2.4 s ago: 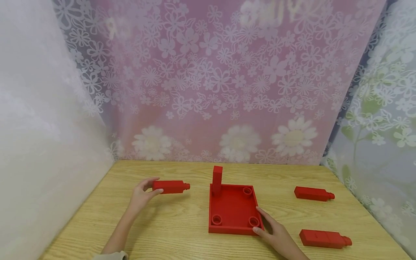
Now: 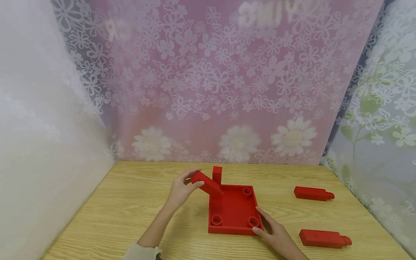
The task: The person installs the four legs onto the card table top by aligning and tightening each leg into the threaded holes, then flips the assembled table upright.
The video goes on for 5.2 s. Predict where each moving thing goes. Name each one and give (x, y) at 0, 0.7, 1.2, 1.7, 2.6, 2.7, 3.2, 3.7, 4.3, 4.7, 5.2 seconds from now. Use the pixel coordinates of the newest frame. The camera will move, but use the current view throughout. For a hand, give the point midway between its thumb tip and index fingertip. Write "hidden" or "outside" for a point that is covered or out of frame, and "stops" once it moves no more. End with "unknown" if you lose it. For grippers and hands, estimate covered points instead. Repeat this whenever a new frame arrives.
red table leg with threaded end: (207, 183) (217, 178) (225, 174) (234, 174) (246, 177) (247, 178) (247, 181) stops
left hand: (207, 175) (217, 167) (229, 163) (241, 163) (255, 165) (256, 166) (257, 170) (257, 167) stops

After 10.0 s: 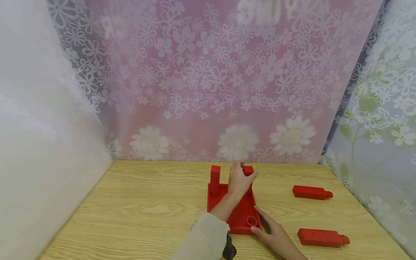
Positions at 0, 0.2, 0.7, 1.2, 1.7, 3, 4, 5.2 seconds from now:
left hand: (256, 166) (255, 168) (255, 168) (256, 167) (255, 169) (255, 168) (255, 170) (230, 186)

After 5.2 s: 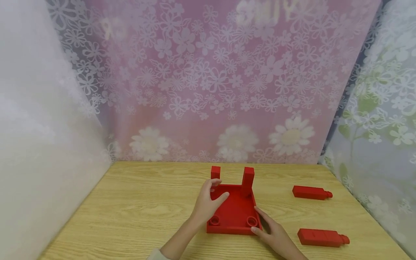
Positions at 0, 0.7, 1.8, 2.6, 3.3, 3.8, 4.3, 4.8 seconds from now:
red table leg with threaded end: (322, 238) (322, 238) (322, 238) (322, 238) (316, 237) (312, 236) (295, 222) (270, 215)
left hand: (230, 186) (216, 208) (215, 212) (215, 213) unknown

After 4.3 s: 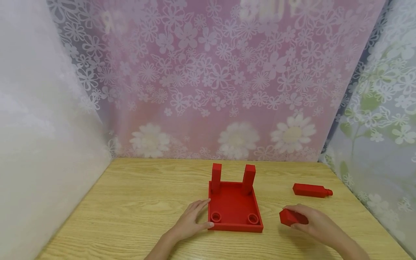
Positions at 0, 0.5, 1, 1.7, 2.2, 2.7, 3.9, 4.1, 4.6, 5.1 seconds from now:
red table leg with threaded end: (296, 220) (272, 213) (260, 208) (238, 201) (227, 201) (222, 200) (218, 203) (217, 204) stops
right hand: (290, 217) (269, 208) (255, 202) (236, 196) (229, 194) (225, 194) (220, 195) stops

